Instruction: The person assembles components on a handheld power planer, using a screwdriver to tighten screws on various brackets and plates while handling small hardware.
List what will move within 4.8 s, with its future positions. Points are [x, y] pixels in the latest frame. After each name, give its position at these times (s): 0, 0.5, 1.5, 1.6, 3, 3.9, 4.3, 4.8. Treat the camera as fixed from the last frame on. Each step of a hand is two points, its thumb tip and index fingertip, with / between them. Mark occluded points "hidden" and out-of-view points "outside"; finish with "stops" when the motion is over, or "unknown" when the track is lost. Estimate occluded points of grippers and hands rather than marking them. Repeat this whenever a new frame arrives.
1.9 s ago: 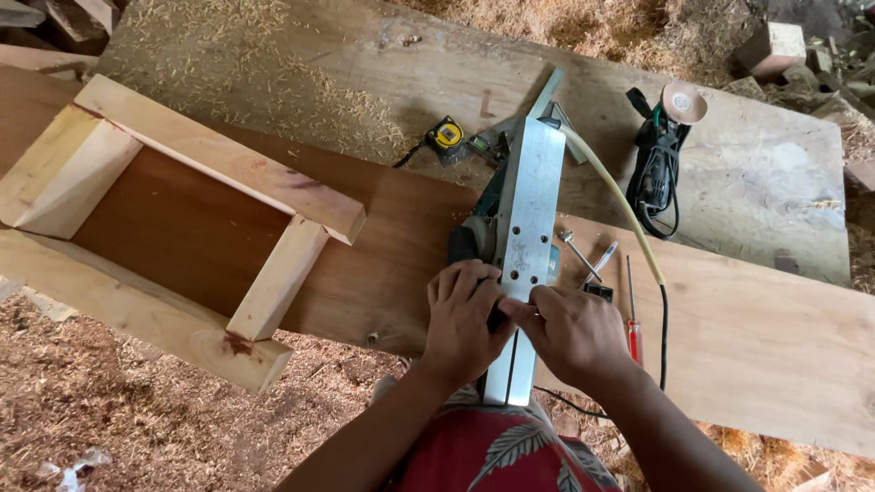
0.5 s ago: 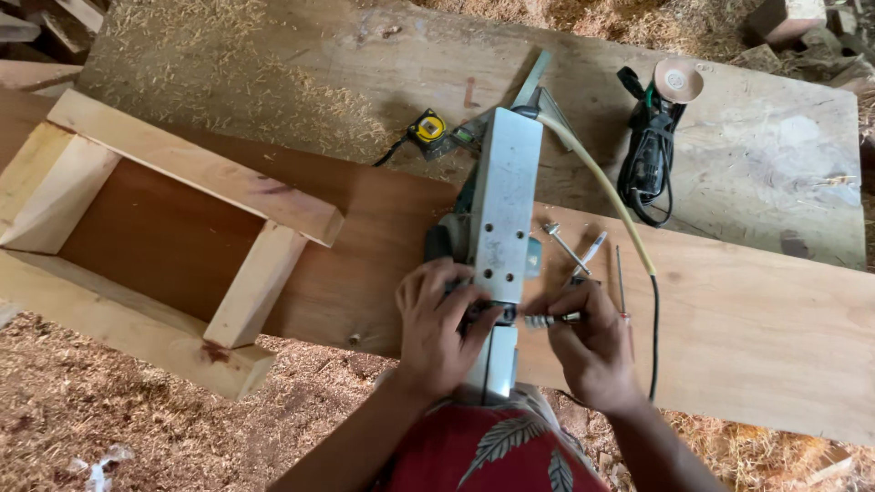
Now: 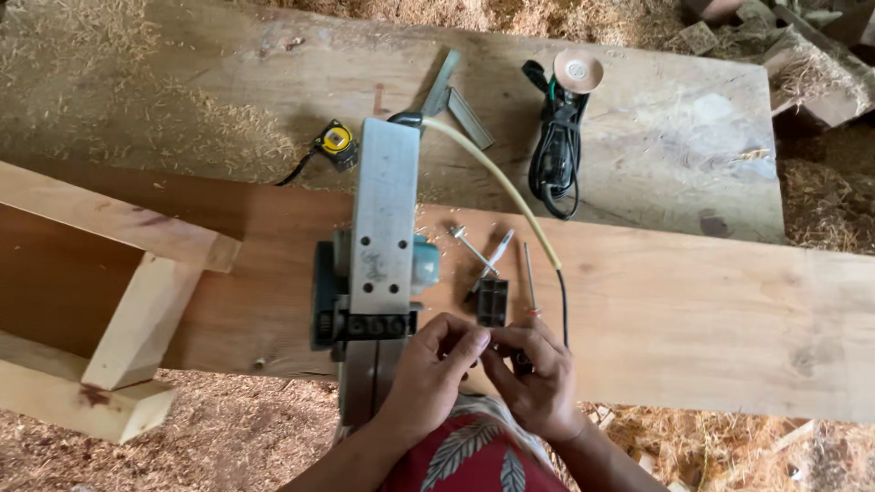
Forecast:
small metal socket wrench: [503, 347] [597, 256] hidden hidden hidden hidden hidden hidden
left hand: [481, 333]/[479, 344] [492, 361]/[484, 351] [372, 329]/[367, 322] [373, 328]/[368, 322] [385, 347]/[372, 321] [383, 339]/[371, 324] stops
right hand: [488, 348]/[496, 330] [585, 255]/[591, 251] [596, 246]/[607, 253] [593, 248]/[605, 257] [391, 329]/[397, 321] [378, 330]/[405, 329] [391, 337]/[420, 333] [389, 336]/[413, 335]

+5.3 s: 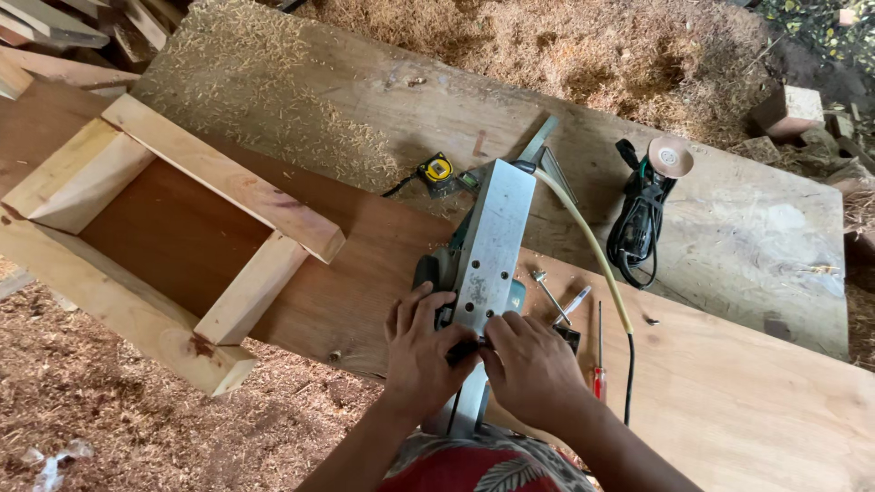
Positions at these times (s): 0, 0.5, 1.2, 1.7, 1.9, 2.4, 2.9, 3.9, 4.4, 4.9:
teal power planer with silver sole: [483, 291] [483, 291] [487, 287] [486, 287] [497, 280] [491, 291] [491, 291] [486, 291] [477, 296] [471, 294]
small metal socket wrench: hidden hidden hidden [535, 340] [563, 339] [621, 338] [668, 336] hidden hidden [480, 346]
left hand: [476, 353]/[470, 340] [478, 354]/[473, 340] [480, 356]/[475, 340] [491, 347]/[475, 338] [526, 339]/[507, 330] [581, 370]/[574, 371] [573, 394]/[561, 386] [480, 345]/[474, 324] [464, 352]/[462, 331] [475, 365]/[467, 348]
right hand: [480, 348]/[492, 344] [483, 346]/[499, 344] [499, 357]/[492, 346] [537, 331]/[531, 333] [558, 347]/[554, 341] [615, 347]/[620, 334] [658, 329]/[661, 326] [535, 339]/[534, 313] [494, 343]/[499, 314] [485, 355]/[482, 335]

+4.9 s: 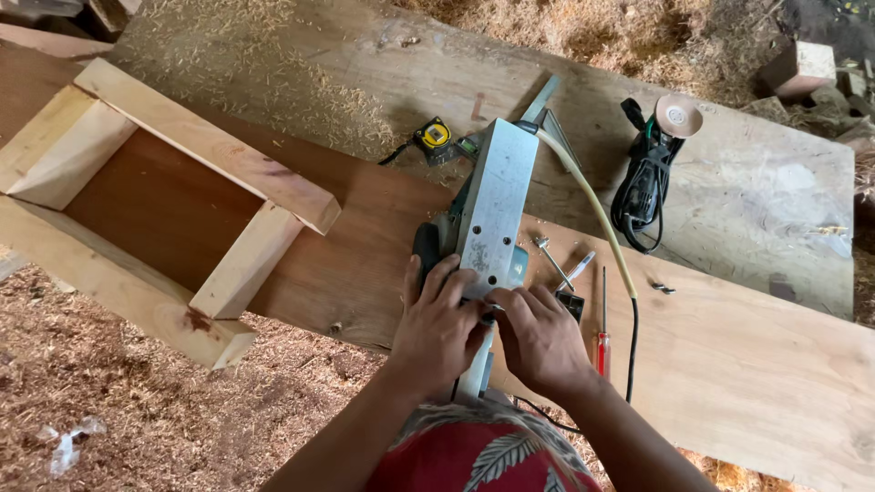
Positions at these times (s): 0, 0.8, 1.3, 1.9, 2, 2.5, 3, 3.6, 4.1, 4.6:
teal power planer with silver sole: [484, 257] [491, 260] [497, 261] [503, 261] [502, 263] [504, 263] [501, 262] [502, 261] [497, 259] [502, 253]
small metal socket wrench: [495, 307] [514, 314] [525, 318] [529, 318] hidden hidden hidden [529, 316] [551, 322] [582, 351]
left hand: [489, 327]/[481, 311] [504, 328]/[498, 314] [510, 330]/[509, 315] [514, 329]/[507, 313] [517, 328]/[507, 306] [521, 324]/[507, 311] [516, 327]/[505, 306] [515, 323]/[505, 310] [516, 318]/[504, 308] [563, 342]/[561, 353]
right hand: [500, 316]/[497, 296] [513, 323]/[519, 314] [521, 327]/[531, 314] [520, 329]/[535, 315] [518, 325]/[541, 323] [524, 320]/[543, 319] [520, 323]/[542, 324] [528, 322]/[536, 315] [548, 328]/[547, 318] [566, 361]/[577, 345]

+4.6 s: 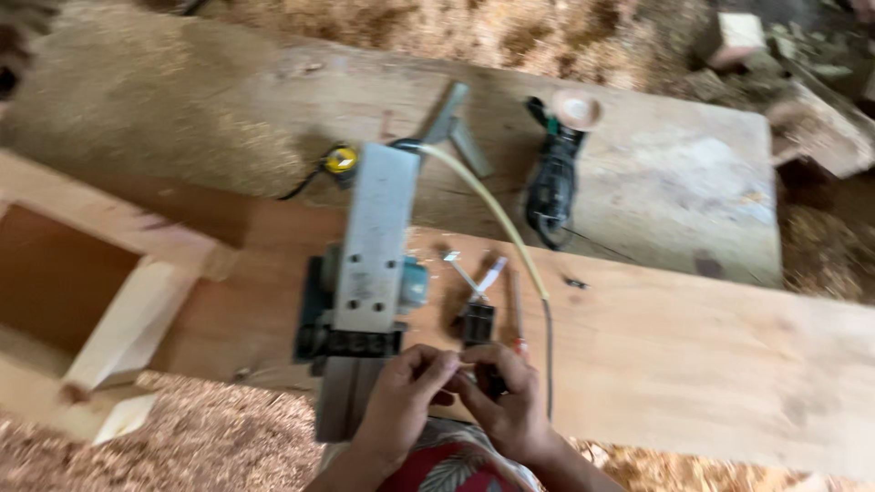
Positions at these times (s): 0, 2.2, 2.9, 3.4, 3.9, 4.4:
teal power planer with silver sole: [366, 288] [366, 288] [366, 288] [366, 288] [366, 288] [427, 327]
black three-hole blade cover plate: [360, 342] [360, 342] [360, 342] [360, 342] [360, 342] [418, 382]
left hand: [450, 358]/[456, 369] [475, 466]/[469, 457] [594, 440]/[586, 432] [610, 429]/[602, 422] [521, 475]/[515, 461] [385, 372]/[354, 328]
right hand: [455, 377]/[466, 359] outside outside unknown

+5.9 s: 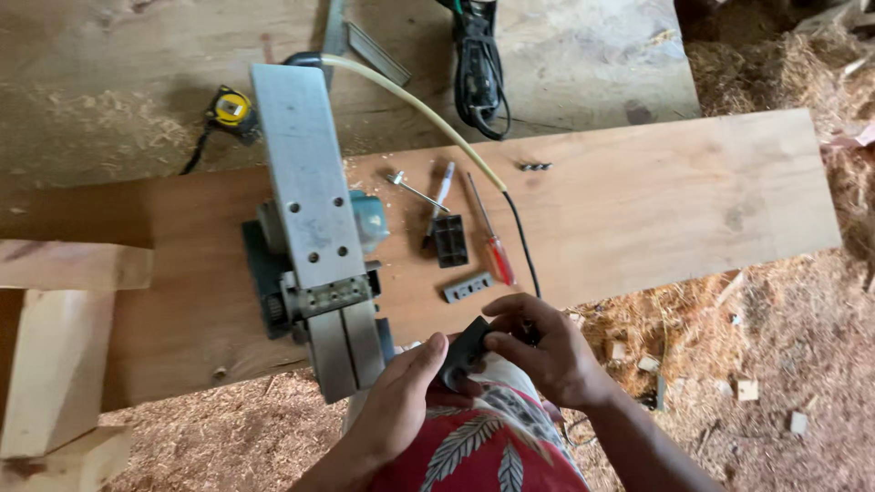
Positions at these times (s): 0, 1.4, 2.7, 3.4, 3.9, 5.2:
teal power planer with silver sole: [320, 235] [320, 235] [320, 235] [328, 246] [334, 237] [311, 258]
black three-hole blade cover plate: [465, 351] [608, 289] [557, 169] [597, 175] stops
grey planer blade with adjusting plate: hidden [566, 309] [590, 313] stops
left hand: [437, 334]/[470, 339] [537, 319]/[531, 313] [506, 384]/[498, 383] [291, 333]/[263, 315] [293, 286]/[271, 276] [275, 311]/[253, 284]
right hand: [496, 339]/[493, 318] [621, 276]/[615, 272] [573, 163]/[580, 169] [521, 268]/[512, 253] [461, 335]/[452, 318] [298, 296]/[345, 291]

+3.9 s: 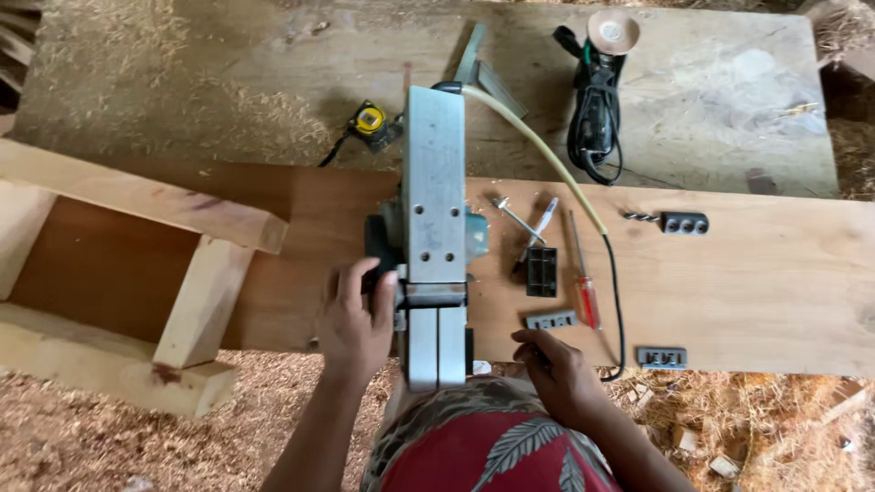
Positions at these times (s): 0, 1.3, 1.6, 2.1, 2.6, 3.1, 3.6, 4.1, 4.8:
teal power planer with silver sole: [436, 239] [415, 253] [407, 252] [409, 251] [414, 250] [415, 251] [415, 252] [416, 252] [421, 246]
small metal socket wrench: hidden hidden hidden hidden hidden [393, 304] [408, 301] [429, 296] [456, 290]
left hand: [391, 276]/[373, 265] [375, 294]/[359, 268] [401, 309]/[385, 277] [415, 306]/[394, 288] [418, 305]/[398, 289] [420, 307]/[402, 290] [418, 306]/[401, 291] stops
right hand: [527, 354]/[519, 336] [401, 284]/[441, 288] [402, 300]/[403, 293] [394, 302]/[403, 291] [394, 302]/[401, 294] [382, 314]/[392, 296] [389, 308]/[407, 285] [410, 298]/[437, 290] [458, 299]/[465, 290]

